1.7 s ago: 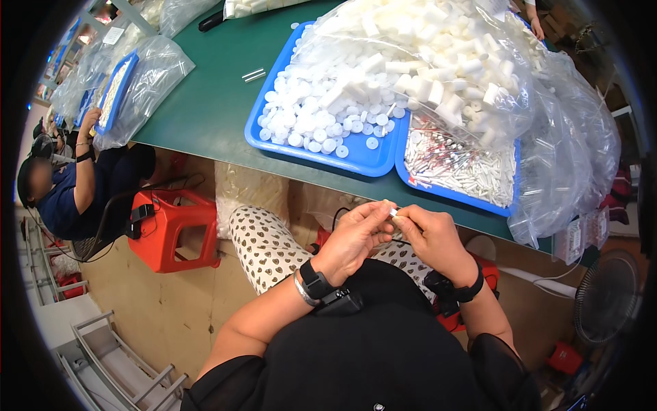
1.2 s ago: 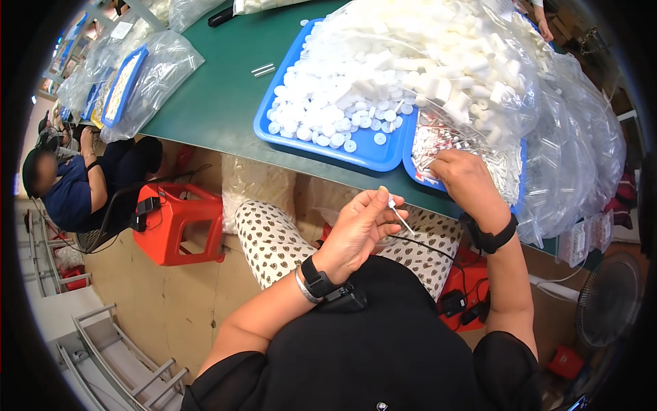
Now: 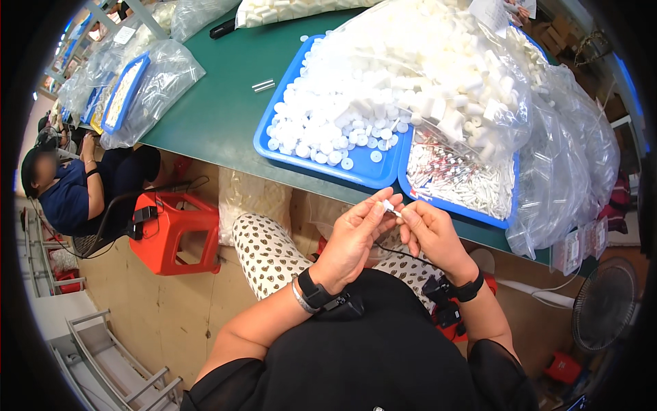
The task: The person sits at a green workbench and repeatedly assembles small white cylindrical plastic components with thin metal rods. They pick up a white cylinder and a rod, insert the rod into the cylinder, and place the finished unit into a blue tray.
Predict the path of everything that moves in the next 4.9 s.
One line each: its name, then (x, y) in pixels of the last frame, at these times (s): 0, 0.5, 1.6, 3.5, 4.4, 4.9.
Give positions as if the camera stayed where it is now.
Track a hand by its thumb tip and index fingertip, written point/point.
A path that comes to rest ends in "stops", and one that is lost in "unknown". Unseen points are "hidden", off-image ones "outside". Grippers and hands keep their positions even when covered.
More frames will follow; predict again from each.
translucent round plastic cap: (386, 204) (371, 207) (367, 200) (375, 232) (362, 225) hidden
thin metal rod with white head: (394, 211) (385, 219) (382, 214) (404, 252) hidden hidden
small thin white sleeve: (398, 214) (387, 221) (384, 215) hidden hidden hidden
white cylinder: hidden (446, 127) (420, 162) (389, 243) (379, 228) (383, 232)
left hand: (378, 203)/(389, 191) (361, 202)/(377, 196) (358, 196)/(375, 191) (386, 227)/(394, 234) (383, 226)/(383, 219) (376, 221)/(394, 204)
right hand: (405, 212)/(399, 223) (445, 134)/(452, 129) (422, 175)/(428, 161) (519, 195)/(519, 187) (394, 240)/(397, 225) (380, 240)/(383, 223)

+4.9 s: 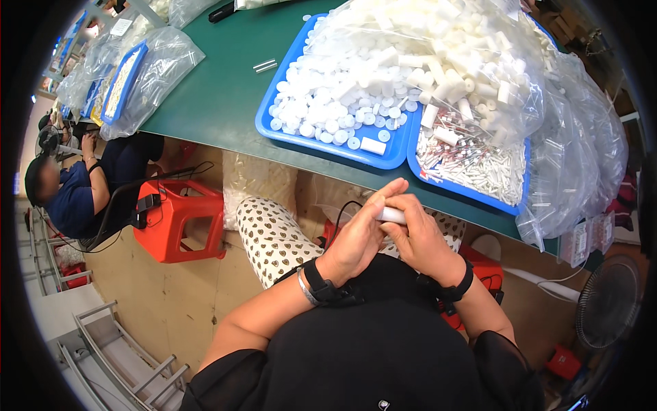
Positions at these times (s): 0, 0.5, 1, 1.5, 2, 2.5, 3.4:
white cylinder: (391, 215) (381, 220) (381, 219) (376, 228) (373, 226) hidden hidden
left hand: (385, 204)/(403, 186) (370, 203)/(394, 198) (361, 201)/(390, 200) (363, 207)/(386, 208) (364, 211)/(383, 211) (355, 215)/(364, 215) (342, 128)/(353, 113)
right hand: (389, 224)/(391, 205) (378, 225)/(382, 216) (374, 223)/(375, 213) (369, 225)/(368, 226) (374, 224)/(362, 222) (379, 220)/(382, 211) (493, 140)/(491, 111)

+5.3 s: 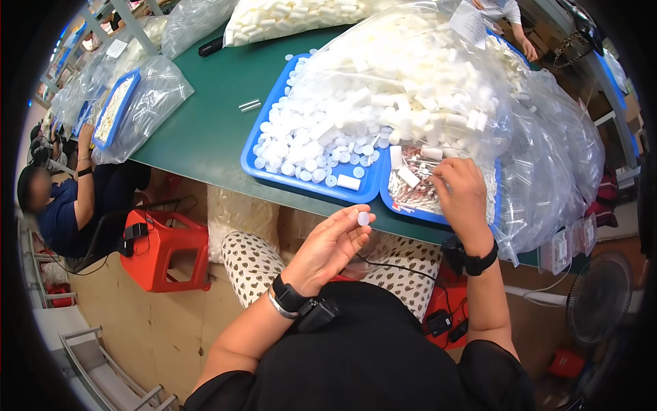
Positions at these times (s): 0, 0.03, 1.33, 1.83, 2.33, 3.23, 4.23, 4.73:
translucent round plastic cap: (363, 219) (364, 218) (368, 225) (376, 228) (381, 233) (380, 232) (365, 221) (359, 219)
thin metal rod with white head: hidden hidden (394, 229) (384, 232) (386, 236) (383, 234) (382, 231) (378, 228)
left hand: (350, 212)/(365, 209) (351, 212)/(365, 209) (356, 217)/(370, 215) (368, 223)/(379, 219) (375, 233)/(384, 230) (372, 230)/(383, 230) (357, 217)/(368, 216) (351, 216)/(361, 218)
right hand: (435, 178)/(438, 175) (438, 179)/(440, 176) (409, 234)/(410, 227) (396, 238)/(398, 232) (392, 236)/(388, 250) (385, 238)/(381, 244) (411, 239)/(413, 234) (403, 239)/(407, 236)

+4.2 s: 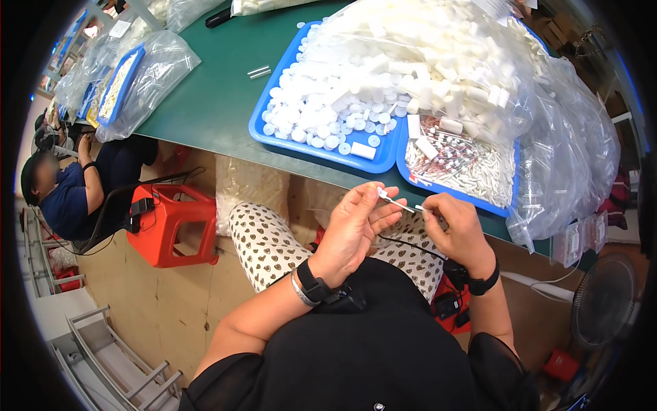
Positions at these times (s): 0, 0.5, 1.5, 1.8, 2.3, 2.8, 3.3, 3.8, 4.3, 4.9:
translucent round plastic cap: (381, 192) (375, 190) (393, 198) (384, 197) (377, 191) (387, 197) (378, 205) (377, 215) (362, 206) (376, 211)
thin metal rod with white head: (398, 203) (394, 200) (398, 203) (399, 205) (392, 204) (394, 222) (396, 237) (409, 235) hidden hidden
small thin white sleeve: (419, 208) (413, 209) (401, 205) (401, 206) (394, 206) hidden hidden hidden hidden hidden
white cylinder: (427, 148) (427, 148) (427, 148) (427, 148) (426, 165) (401, 203) (387, 218) (393, 223) (378, 207) (386, 215)
small clear tube: hidden hidden hidden hidden hidden hidden hidden (515, 171) (402, 208) hidden
left hand: (372, 188)/(384, 188) (366, 186)/(376, 189) (385, 195)/(397, 186) (378, 193)/(388, 187) (366, 185)/(384, 182) (385, 199)/(395, 187) (386, 212)/(391, 195) (391, 211)/(399, 217) (383, 203)/(385, 197) (389, 211)/(402, 194)
right hand: (428, 214)/(430, 210) (420, 215)/(424, 211) (407, 202)/(404, 213) (420, 174)/(425, 172) (426, 177)/(432, 162) (405, 213)/(409, 202) (465, 190)/(465, 184) (507, 171)/(511, 160) (397, 223)/(405, 203) (382, 226)/(384, 210)

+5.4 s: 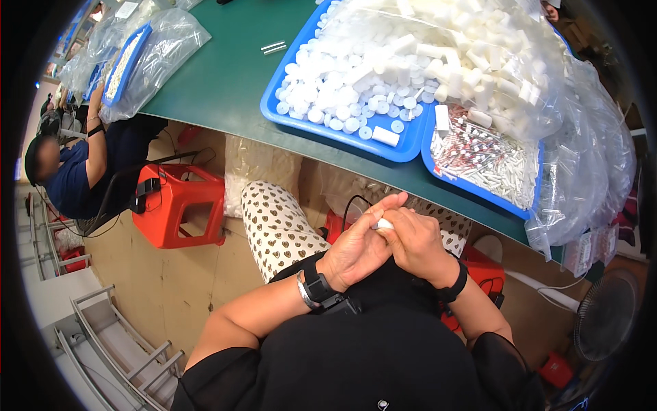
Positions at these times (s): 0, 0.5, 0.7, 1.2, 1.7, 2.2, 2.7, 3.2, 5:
white cylinder: (384, 224) (378, 224) (374, 216) (374, 214) (371, 220) hidden hidden hidden hidden
translucent round plastic cap: hidden hidden hidden hidden hidden hidden hidden (373, 103) (389, 188)
thin metal rod with white head: hidden hidden hidden hidden hidden hidden hidden (473, 118) (416, 196)
left hand: (380, 208)/(401, 196) (366, 207)/(390, 203) (358, 200)/(383, 195) (357, 200)/(382, 195) (361, 209)/(382, 214) (363, 166)/(362, 158) (359, 124)/(366, 111) (370, 108)/(367, 91) (375, 180)/(394, 174)
right hand: (386, 229)/(386, 217) (377, 230)/(379, 217) (372, 221)/(373, 212) (381, 208)/(369, 216) (370, 226)/(372, 210) (441, 180)/(441, 174) (459, 159)/(457, 152) (478, 124)/(483, 116) (427, 204)/(432, 200)

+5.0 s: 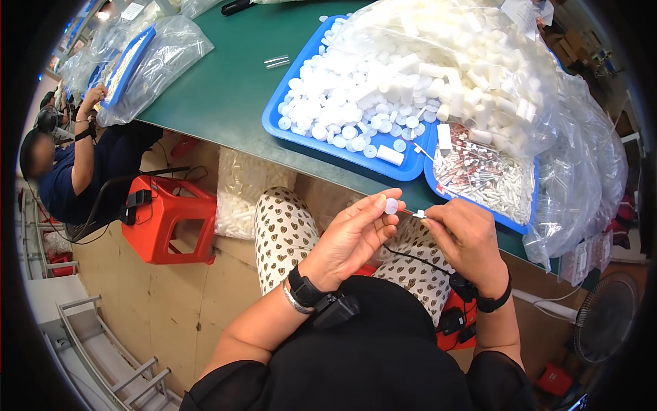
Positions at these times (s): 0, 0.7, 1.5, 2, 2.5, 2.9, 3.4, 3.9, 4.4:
translucent round plastic cap: (391, 207) (403, 214) (397, 215) (400, 213) (395, 205) (408, 215) (389, 205) (389, 201) hidden
thin metal rod with white head: (419, 214) (408, 217) (411, 231) (417, 225) (415, 216) (416, 221) (406, 217) (402, 219) hidden
small thin white sleeve: hidden hidden hidden hidden (435, 224) (419, 224) (409, 219) (405, 221) hidden
white cylinder: (445, 137) (445, 137) (445, 137) (445, 137) (445, 137) (445, 137) (445, 137) (452, 147) (418, 224)
left hand: (377, 198)/(395, 192) (394, 212)/(409, 212) (386, 208)/(399, 206) (390, 208)/(401, 200) (386, 204)/(397, 195) (398, 212)/(410, 204) (382, 204)/(394, 198) (377, 198)/(395, 188) (415, 232)/(419, 215)
right hand: (429, 222)/(435, 217) (418, 228)/(416, 220) (499, 197)/(498, 192) (492, 203)/(493, 201) (439, 231)/(442, 225) (425, 219)/(416, 229) (423, 191)/(429, 185) (453, 157)/(451, 140) (427, 217)/(419, 207)

